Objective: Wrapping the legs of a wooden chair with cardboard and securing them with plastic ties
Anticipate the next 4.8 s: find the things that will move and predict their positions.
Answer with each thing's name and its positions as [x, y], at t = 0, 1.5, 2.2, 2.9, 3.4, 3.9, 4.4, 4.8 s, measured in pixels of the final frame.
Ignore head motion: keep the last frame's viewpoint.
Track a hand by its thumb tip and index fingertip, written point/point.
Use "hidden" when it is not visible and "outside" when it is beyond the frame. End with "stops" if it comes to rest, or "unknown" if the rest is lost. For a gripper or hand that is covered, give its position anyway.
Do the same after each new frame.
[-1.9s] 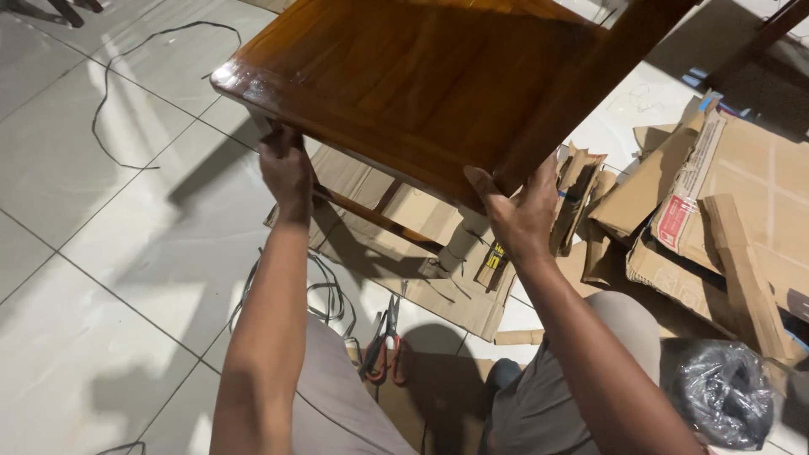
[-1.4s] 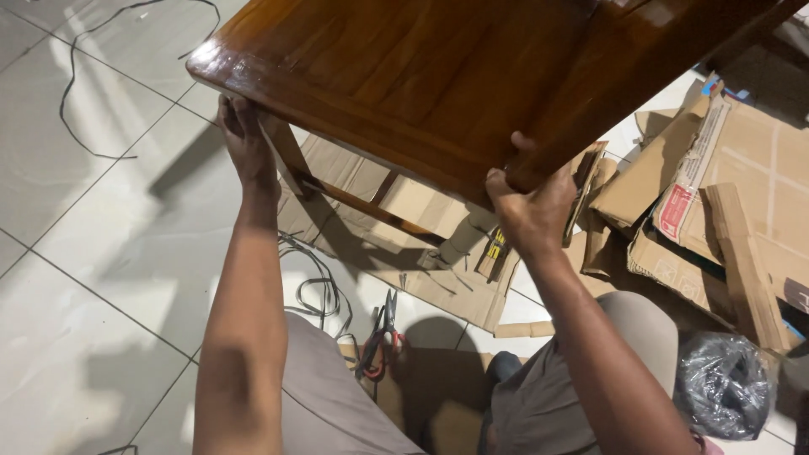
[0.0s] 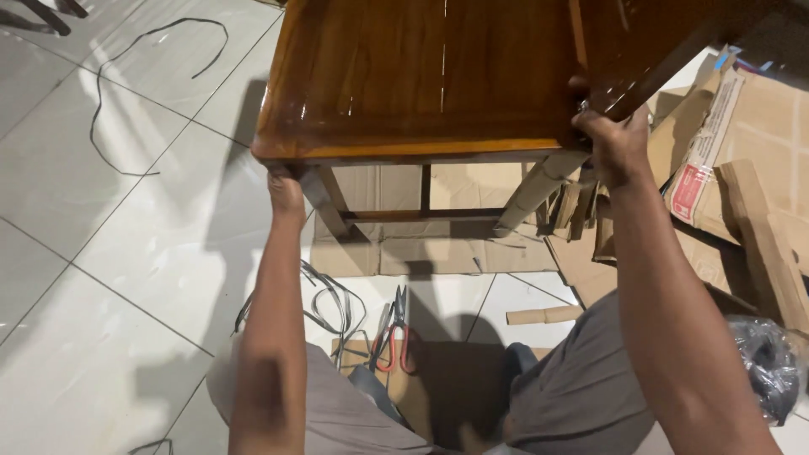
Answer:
glossy wooden chair: [430, 82] [332, 128] stops
folded cardboard strip: [576, 209] [576, 209] [576, 209] [576, 209] [670, 92] [616, 180] [566, 243] [541, 300]
left hand: [275, 168]/[285, 157] [401, 279]/[400, 281] [483, 325]/[481, 326] [471, 343]/[467, 337] [467, 340]/[462, 332] [476, 324]/[472, 327] [489, 271]/[488, 275] [474, 285]/[472, 282]
right hand: [574, 128]/[590, 87] [500, 222]/[500, 216] [523, 343]/[521, 329] [530, 234]/[530, 227] [551, 212]/[542, 207] [541, 278]/[539, 270] [479, 315]/[475, 313] [483, 318]/[474, 319]

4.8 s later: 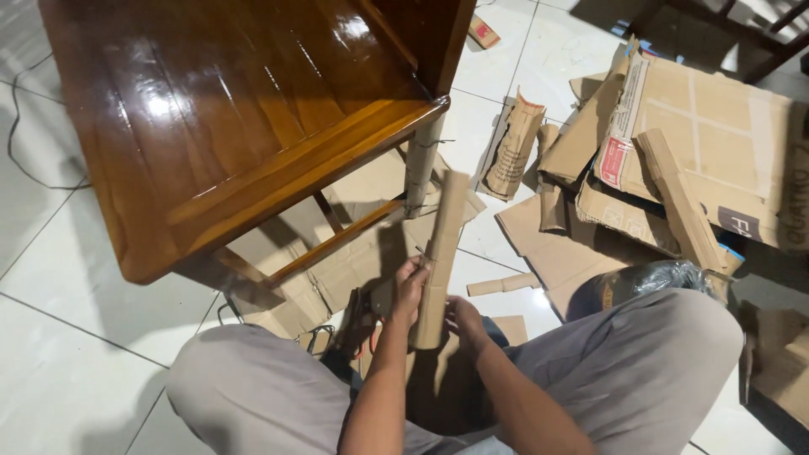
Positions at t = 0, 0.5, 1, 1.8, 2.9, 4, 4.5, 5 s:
folded cardboard strip: [440, 259] [422, 278] [339, 276] [349, 262] [332, 260] [340, 251] [339, 252] [331, 248]
left hand: [433, 265]/[431, 262] [410, 286]/[412, 278] [309, 269]/[335, 277] [330, 274]/[336, 276] [321, 265]/[314, 268] [327, 266]/[332, 274] [324, 266]/[329, 274] [311, 259]/[316, 264]
right hand: [449, 297]/[441, 299] [437, 270]/[436, 274] [375, 300]/[370, 293] [379, 255]/[370, 254] [357, 251]/[362, 248] [354, 236]/[342, 224] [350, 233]/[343, 226] [359, 225]/[359, 213]

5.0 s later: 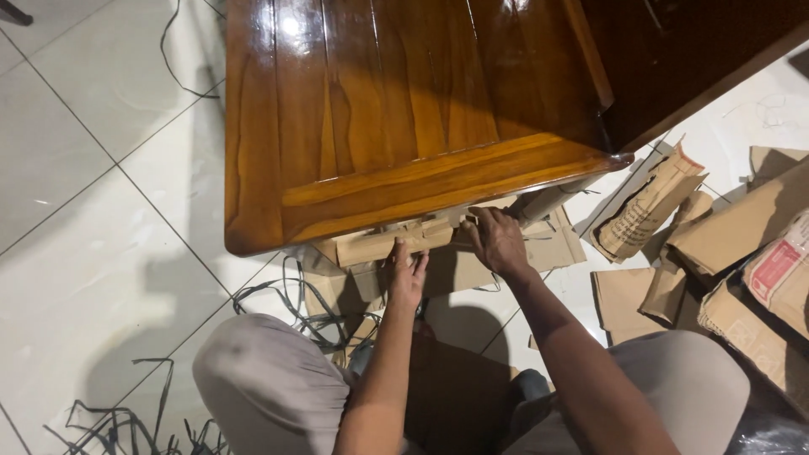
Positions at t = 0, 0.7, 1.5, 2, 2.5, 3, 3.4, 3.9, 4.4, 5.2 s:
left hand: [403, 239]/[402, 244] [395, 238]/[393, 244] [402, 240]/[402, 239] [443, 253]/[435, 252] [412, 249]/[400, 237] [413, 249]/[401, 235] [409, 249]/[399, 221] [406, 240]/[400, 239] [401, 245]/[398, 226] [413, 251]/[400, 237]
right hand: [467, 226]/[470, 213] [468, 232]/[454, 215] [468, 245]/[460, 214] [469, 239]/[455, 212] [453, 239]/[448, 212] [440, 241]/[443, 235] [443, 243]/[442, 235] [452, 251]/[441, 232] [445, 245]/[442, 237] [473, 250]/[474, 250]

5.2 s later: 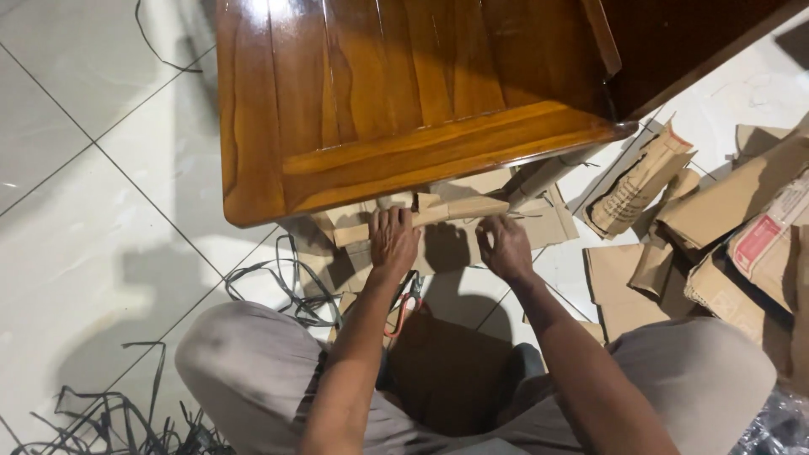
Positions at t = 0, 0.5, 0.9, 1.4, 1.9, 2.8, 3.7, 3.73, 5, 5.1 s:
short black plastic tie: hidden [476, 271] [455, 310] [445, 298] [441, 296] [448, 292] [470, 268] [470, 268] hidden hidden
left hand: [418, 229]/[405, 215] [421, 242]/[407, 208] [434, 274]/[437, 266] [439, 309]/[440, 306] [442, 307]/[435, 313] [447, 304]/[447, 301] [466, 228]/[470, 210] [467, 225]/[471, 207] [465, 221]/[463, 214] [467, 225]/[462, 214]
right hand: [477, 228]/[479, 228] [489, 309]/[480, 279] [464, 324]/[466, 326] [460, 322]/[465, 309] [452, 316]/[455, 307] [449, 336]/[442, 326] [473, 281]/[473, 283] [473, 279]/[474, 282] [480, 197]/[479, 204] [479, 192]/[478, 204]

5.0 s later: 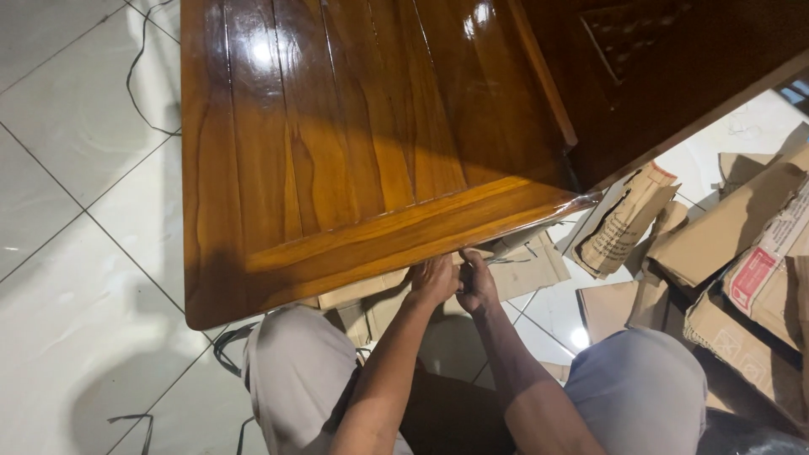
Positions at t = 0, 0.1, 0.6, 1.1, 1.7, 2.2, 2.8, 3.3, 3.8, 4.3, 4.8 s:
left hand: [452, 268]/[450, 260] [455, 271]/[449, 260] [463, 248]/[453, 252] [462, 243]/[449, 248] [458, 255]/[460, 249] [471, 259]/[472, 253] [468, 258]/[475, 255] [471, 261]/[474, 261] [469, 261]/[475, 259] [468, 242]/[466, 248] [463, 241]/[456, 249]
right hand: [463, 248]/[463, 254] [462, 244]/[463, 254] [462, 252]/[464, 261] [465, 249]/[463, 263] [477, 268]/[471, 274] [472, 284]/[471, 268] [472, 275]/[473, 264] [480, 265]/[479, 259] [476, 265]/[478, 263] [480, 268]/[479, 265] [475, 273]/[475, 274]

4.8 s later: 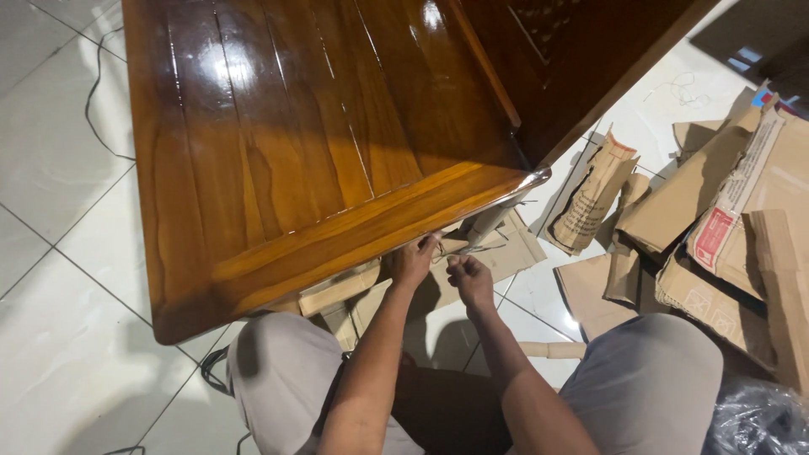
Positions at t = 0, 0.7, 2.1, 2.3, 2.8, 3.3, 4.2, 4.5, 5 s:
left hand: [435, 233]/[430, 241] [431, 239]/[416, 234] [432, 240]/[419, 230] [428, 240]/[418, 231] [434, 235]/[431, 246] [443, 248]/[434, 253] [440, 247]/[440, 243] [442, 251]/[439, 248] [441, 251]/[439, 250]
right hand: [450, 262]/[450, 264] [451, 268]/[444, 264] [451, 254]/[444, 257] [447, 254]/[440, 262] [447, 256]/[446, 254] [443, 252]/[440, 248] [447, 247]/[446, 250] stops

